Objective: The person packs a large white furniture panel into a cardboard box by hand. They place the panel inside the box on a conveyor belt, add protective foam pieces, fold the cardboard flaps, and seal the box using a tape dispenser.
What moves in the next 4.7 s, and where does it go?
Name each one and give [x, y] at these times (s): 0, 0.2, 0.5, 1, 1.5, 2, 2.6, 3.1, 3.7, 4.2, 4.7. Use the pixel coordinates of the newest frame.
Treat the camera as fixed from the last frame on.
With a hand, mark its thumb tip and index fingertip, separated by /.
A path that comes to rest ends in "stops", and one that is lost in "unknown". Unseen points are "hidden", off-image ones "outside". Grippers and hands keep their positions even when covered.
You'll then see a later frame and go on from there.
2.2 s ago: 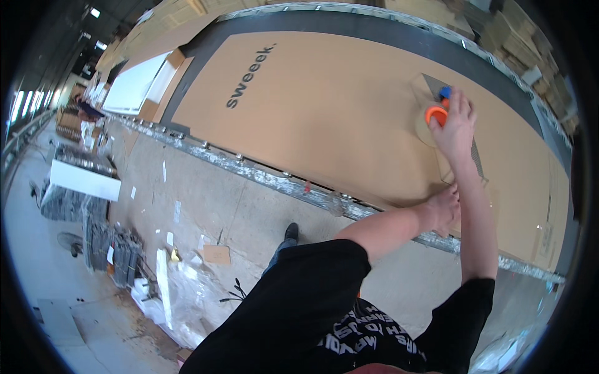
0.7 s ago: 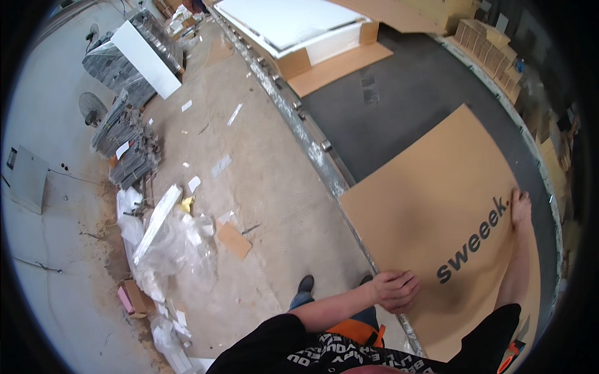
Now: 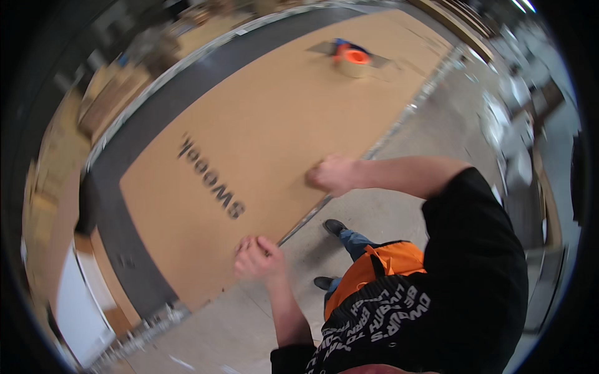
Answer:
long brown sweeek cardboard box: [271, 136] [322, 115] [314, 118] [315, 115] [323, 113] [333, 110] [322, 112] [313, 123] [309, 139] [303, 134] [321, 118]
blue and orange tape dispenser: [351, 58] [351, 58] [351, 58] [357, 68] [380, 109] [404, 152] [389, 88] [372, 71] [322, 140] [352, 222] [359, 236]
left hand: [261, 237]/[252, 239] [320, 213]/[293, 185] [317, 211]/[299, 168] [314, 217]/[298, 173] [315, 212]/[298, 168] [313, 214]/[301, 168] [321, 210]/[307, 166] [333, 203]/[318, 161] [294, 230]/[277, 190] [297, 223]/[280, 184] [293, 219]/[274, 178]
right hand: [328, 190]/[321, 184] [340, 192]/[333, 181] [328, 195]/[319, 182] [370, 66]/[371, 60] [386, 101]/[378, 93] [414, 164]/[410, 155] [397, 95]/[388, 80] [381, 75]/[382, 58] [338, 143]/[327, 122] [360, 229]/[358, 214] [368, 246]/[358, 230]

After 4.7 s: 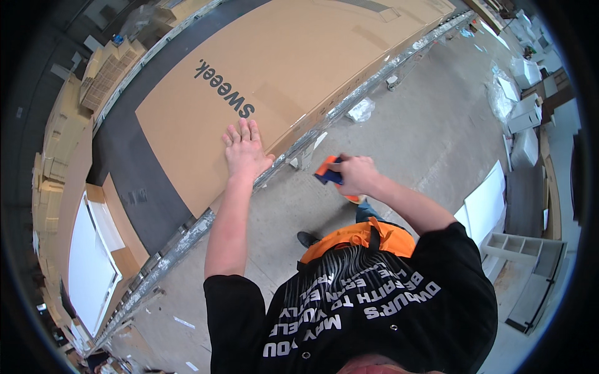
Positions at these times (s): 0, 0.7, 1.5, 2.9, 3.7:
long brown sweeek cardboard box: [290, 65] [284, 82] stops
blue and orange tape dispenser: [335, 176] [396, 106] [365, 76] [399, 48] [432, 26]
left hand: [268, 158]/[249, 121] [352, 113]/[334, 115] [239, 182]/[233, 185] [345, 78]/[334, 62] [419, 42]/[411, 23]
right hand: [344, 185]/[333, 169] [411, 119]/[399, 98] [385, 77]/[367, 79] [413, 54]/[401, 52] [440, 32]/[436, 30]

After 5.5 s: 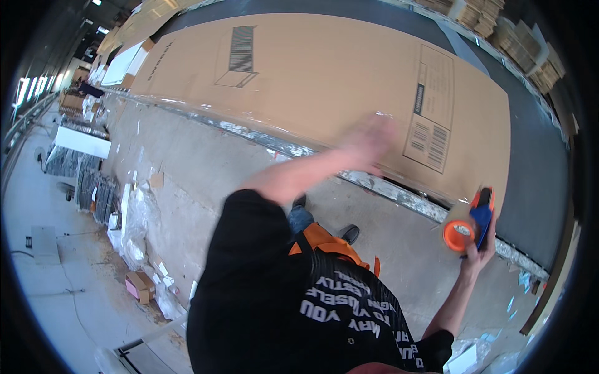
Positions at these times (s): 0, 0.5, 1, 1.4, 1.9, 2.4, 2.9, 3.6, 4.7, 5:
long brown sweeek cardboard box: [299, 79] [299, 79] [299, 79] [299, 79] [299, 79] [214, 73] [243, 37] [333, 98] [356, 139] [354, 158]
blue and orange tape dispenser: [470, 223] [426, 153] [470, 172] [472, 176] [466, 170] [366, 156] [302, 116] [316, 132] [353, 118] [353, 118]
left hand: [382, 176]/[400, 137] [250, 133]/[233, 98] [244, 110]/[221, 127] [233, 112]/[216, 121] [219, 101]/[212, 117] [157, 102]/[158, 105] [183, 45]/[187, 43] [291, 87]/[300, 62] [235, 207]/[227, 185] [272, 262]/[270, 238]
right hand: [468, 238]/[488, 210] [435, 166]/[437, 153] [477, 185]/[476, 178] [478, 187]/[478, 181] [476, 181]/[475, 175] [369, 164]/[388, 163] [307, 132]/[327, 133] [316, 138]/[342, 141] [436, 277]/[445, 281] [437, 260]/[441, 258]

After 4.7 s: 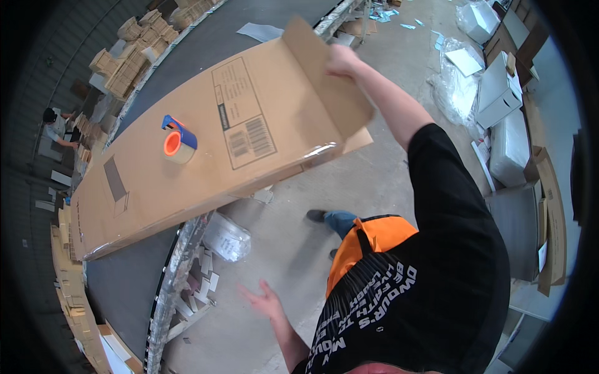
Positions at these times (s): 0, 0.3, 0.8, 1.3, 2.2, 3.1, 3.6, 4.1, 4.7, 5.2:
long brown sweeek cardboard box: [206, 145] [216, 138] [353, 1] [292, 24] [290, 26] [294, 138] [296, 188] [228, 130] [192, 133] [186, 169]
left hand: [259, 283]/[234, 286] [310, 241]/[280, 238] [363, 137]/[327, 128] [335, 170]/[333, 174] [360, 163]/[327, 178] [370, 203]/[345, 218] [371, 271]/[360, 270] [292, 285]/[286, 280] [241, 277]/[231, 279] [277, 217]/[241, 198]
right hand: [335, 75]/[342, 68] [315, 75]/[315, 72] [339, 88]/[316, 77] [294, 57]/[291, 57] [327, 30]/[321, 22] [339, 76]/[346, 76] [376, 107]/[371, 94] [323, 121]/[315, 104] [295, 143]/[270, 132] [331, 115]/[306, 130]

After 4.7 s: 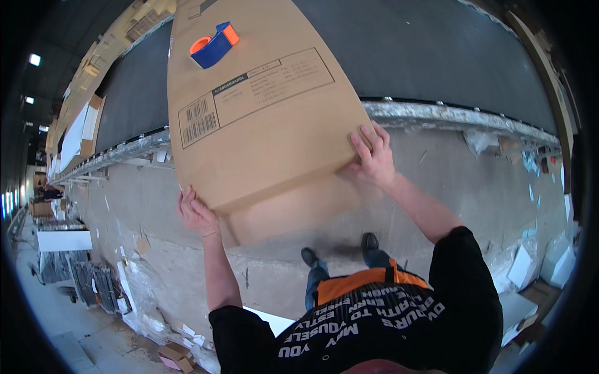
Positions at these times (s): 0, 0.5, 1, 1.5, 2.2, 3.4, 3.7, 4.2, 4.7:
long brown sweeek cardboard box: [253, 93] [247, 90] [248, 83] [253, 76] [281, 76] [283, 75] [294, 78] [279, 82] [288, 73]
blue and orange tape dispenser: [213, 46] [213, 46] [213, 46] [232, 42] [402, 113] [430, 107] [412, 49] [440, 196] [267, 173]
left hand: [200, 200]/[194, 192] [277, 192]/[269, 151] [324, 177]/[321, 131] [334, 183]/[341, 157] [349, 174]/[360, 132] [341, 177]/[349, 132] [347, 182]/[356, 137] [335, 184]/[340, 136] [285, 204]/[267, 158]
right hand: [358, 165]/[351, 138] [406, 185]/[378, 167] [368, 124]/[370, 127] [228, 45]/[263, 42] [413, 116]/[404, 92] [406, 137]/[415, 104] [400, 67]/[409, 47] [433, 204]/[451, 186] [308, 178]/[308, 148]

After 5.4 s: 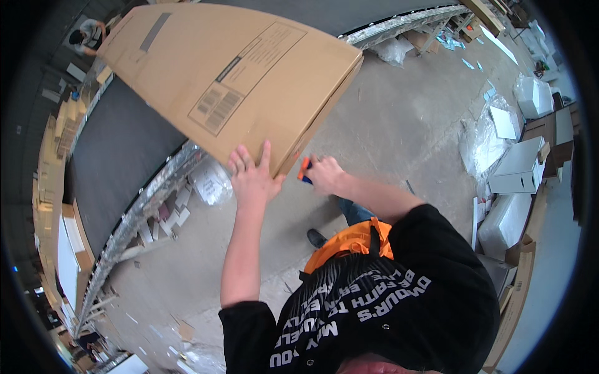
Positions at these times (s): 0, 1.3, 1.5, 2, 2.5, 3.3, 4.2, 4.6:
long brown sweeek cardboard box: [229, 75] [266, 41] [271, 42] [249, 73] [256, 74] [272, 63] [280, 27] [259, 37]
blue and orange tape dispenser: [307, 170] [347, 120] [339, 125] [260, 230] [240, 199] [242, 173] [412, 186] [422, 136]
left hand: [280, 176]/[266, 139] [373, 92]/[368, 88] [362, 80]/[352, 79] [313, 159]/[307, 150] [273, 167]/[314, 156] [278, 164]/[297, 159] [377, 72]/[366, 59] [336, 27]/[321, 37]
right hand: [320, 181]/[314, 174] [356, 128]/[350, 109] [346, 135]/[344, 117] [269, 241]/[277, 215] [244, 206]/[244, 186] [241, 195]/[239, 174] [410, 193]/[419, 178] [424, 144]/[429, 130]

